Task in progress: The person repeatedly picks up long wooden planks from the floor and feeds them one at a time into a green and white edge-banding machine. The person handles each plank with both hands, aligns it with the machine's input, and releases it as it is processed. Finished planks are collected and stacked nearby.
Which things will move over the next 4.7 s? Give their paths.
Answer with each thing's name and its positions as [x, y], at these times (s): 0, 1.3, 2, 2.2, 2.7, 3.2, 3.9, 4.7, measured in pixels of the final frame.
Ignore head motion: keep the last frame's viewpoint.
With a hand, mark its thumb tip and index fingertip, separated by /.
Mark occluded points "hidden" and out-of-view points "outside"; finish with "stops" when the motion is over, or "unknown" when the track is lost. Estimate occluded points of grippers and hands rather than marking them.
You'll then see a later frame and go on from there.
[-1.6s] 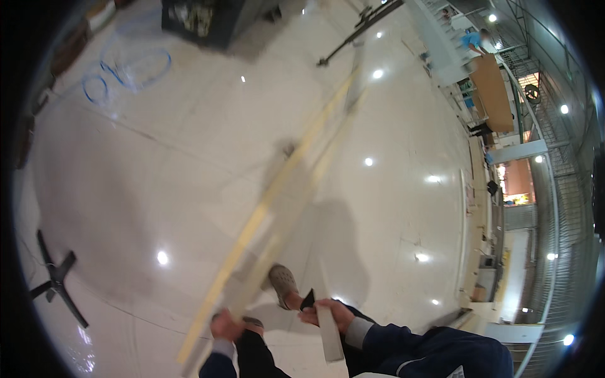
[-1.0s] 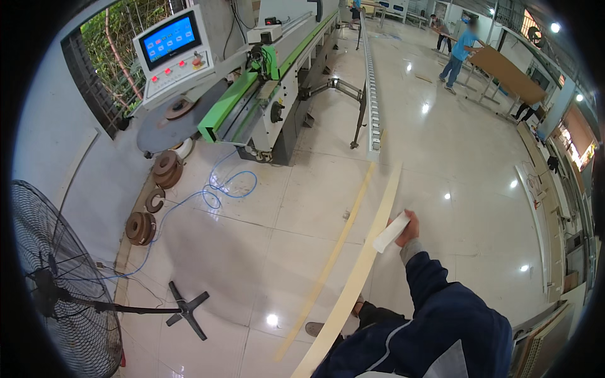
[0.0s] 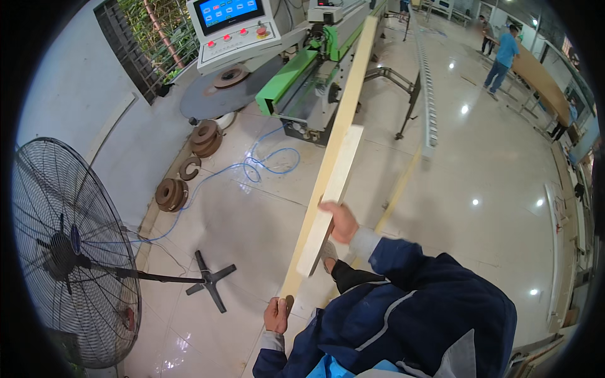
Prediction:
long light wooden plank: [315, 213] [265, 165] [272, 141] [275, 139] [279, 139] [283, 129] [284, 129] [290, 113]
short white push block: [330, 200] [307, 108] [312, 97] stops
left hand: [287, 302]/[283, 304] [218, 270]/[214, 282] [226, 220]/[226, 233] [234, 213]/[232, 223] [251, 193]/[250, 206] [273, 171]/[261, 170] [276, 163]/[265, 157] [279, 162]/[274, 159]
right hand: [322, 204]/[315, 204] [312, 97]/[314, 104] [315, 87]/[318, 95] [314, 87]/[318, 95] stops

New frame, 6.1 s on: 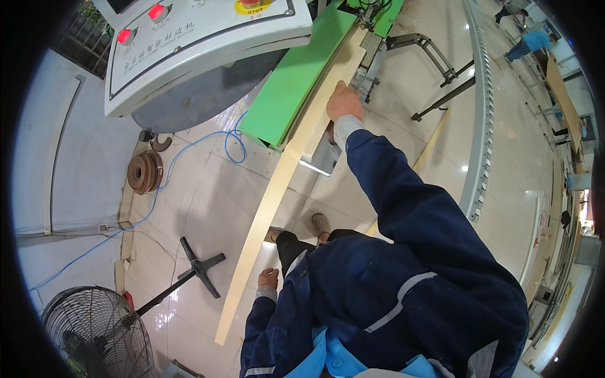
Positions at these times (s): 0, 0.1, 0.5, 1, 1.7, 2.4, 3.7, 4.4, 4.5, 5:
long light wooden plank: [288, 165] [290, 165] [298, 148] [308, 126] [317, 109] [321, 99] [331, 81] [345, 59] [348, 56] hidden
short white push block: [337, 99] [338, 99] [337, 98] [337, 99] [335, 99] [334, 99] [335, 99] [332, 102] [333, 103] [325, 201]
left hand: [278, 269]/[272, 268] [278, 271]/[272, 271] [281, 263]/[276, 263] [280, 266]/[275, 265] [272, 268]/[264, 261] [278, 268]/[273, 263] [275, 268]/[270, 263] [279, 278]/[274, 274] [278, 282]/[273, 278] [268, 289]/[264, 283]
right hand: [342, 85]/[343, 90] [342, 84]/[345, 90] [342, 82]/[346, 91] [340, 83]/[343, 89] [341, 84]/[343, 91] [339, 86]/[340, 91] [338, 87]/[336, 89] [338, 87]/[341, 94] [336, 86]/[346, 95] [331, 193]/[329, 194]

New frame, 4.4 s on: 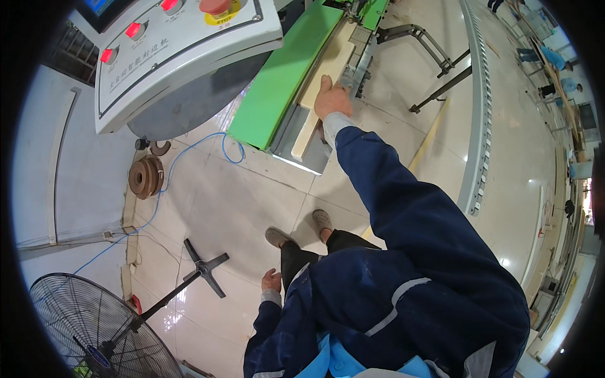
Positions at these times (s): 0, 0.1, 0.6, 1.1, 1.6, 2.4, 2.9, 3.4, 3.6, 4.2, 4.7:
long light wooden plank: [419, 156] [419, 156] [419, 156] [419, 156] [419, 156] [387, 263] [399, 323] [398, 337] [390, 335] [308, 263] [275, 242]
short white push block: [322, 96] [323, 97] [319, 196] [402, 286] [432, 312] [418, 271] [442, 288] [444, 338] [453, 336] [399, 251] [358, 205]
left hand: [280, 273]/[275, 269] [279, 277]/[274, 273] [270, 284]/[267, 278] [313, 314]/[310, 318] [346, 274]/[340, 269] [351, 324]/[343, 322] outside [365, 343]/[356, 335] [342, 344]/[333, 336] [275, 338]/[273, 339] [242, 347]/[243, 352]
right hand: [326, 81]/[331, 87] [324, 79]/[336, 88] [324, 189]/[323, 189] [396, 280]/[398, 280] [426, 317]/[428, 320] [424, 261]/[419, 263] [464, 279]/[457, 278] [437, 341]/[435, 333] [442, 340]/[442, 332] [403, 248]/[391, 242] [369, 195]/[361, 187]

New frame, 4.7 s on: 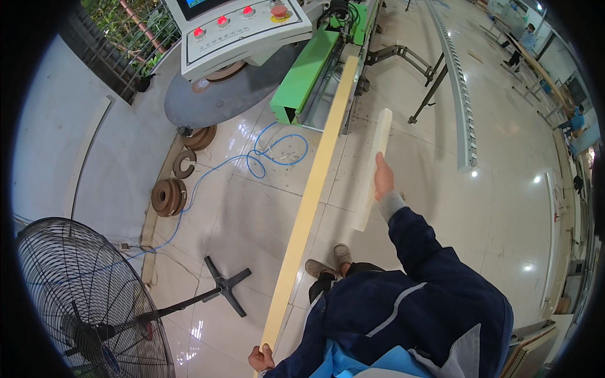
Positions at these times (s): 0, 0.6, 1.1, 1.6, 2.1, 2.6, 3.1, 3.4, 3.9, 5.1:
long light wooden plank: [302, 227] [287, 215] [290, 168] [296, 150] [294, 163] [293, 176] [296, 174] [298, 168] [307, 161] [310, 137]
short white push block: [373, 170] [343, 117] [332, 105] [334, 100] stops
left hand: [266, 344]/[266, 354] [253, 337]/[248, 348] [248, 330]/[244, 337] [250, 298]/[250, 311] [264, 252]/[263, 272] [284, 221]/[274, 231] [294, 211]/[279, 201] [308, 208]/[297, 201] [313, 235]/[307, 238] [305, 243]/[300, 247]
right hand: [380, 155]/[374, 157] [344, 97]/[345, 104] [334, 89]/[337, 97] [337, 85]/[341, 93] stops

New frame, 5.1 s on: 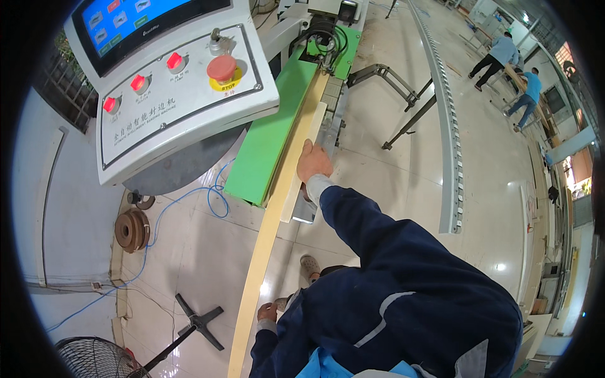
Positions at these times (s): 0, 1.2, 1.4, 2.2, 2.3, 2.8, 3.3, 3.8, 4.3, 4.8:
long light wooden plank: [276, 203] [277, 203] [278, 201] [280, 192] [281, 189] [283, 181] [284, 176] [290, 164] [296, 142] [316, 111]
left hand: [276, 303]/[271, 304] [283, 312]/[279, 314] [284, 315]/[280, 316] [284, 319]/[279, 319] [284, 318]/[279, 318] [285, 314]/[280, 315] [285, 315]/[280, 316] [283, 314]/[279, 315] [284, 281]/[279, 281] [296, 219]/[278, 206]

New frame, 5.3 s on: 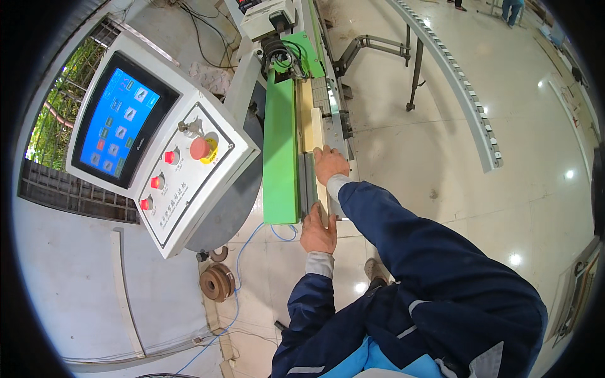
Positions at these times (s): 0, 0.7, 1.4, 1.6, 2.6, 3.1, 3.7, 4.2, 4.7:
long light wooden plank: [305, 104] [315, 90] hidden hidden hidden hidden hidden hidden hidden
short white push block: [320, 165] [334, 178] [361, 164] [361, 164] hidden hidden hidden hidden hidden
left hand: [335, 216]/[316, 202] [354, 233]/[327, 222] [535, 163]/[529, 168] [532, 126]/[526, 126] [460, 72]/[455, 76] outside [404, 2]/[403, 5] outside outside
right hand: [319, 152]/[326, 154] [477, 272]/[480, 276] [513, 146]/[513, 152] [532, 149]/[531, 152] [498, 31]/[499, 34] [485, 40]/[488, 44] outside outside outside

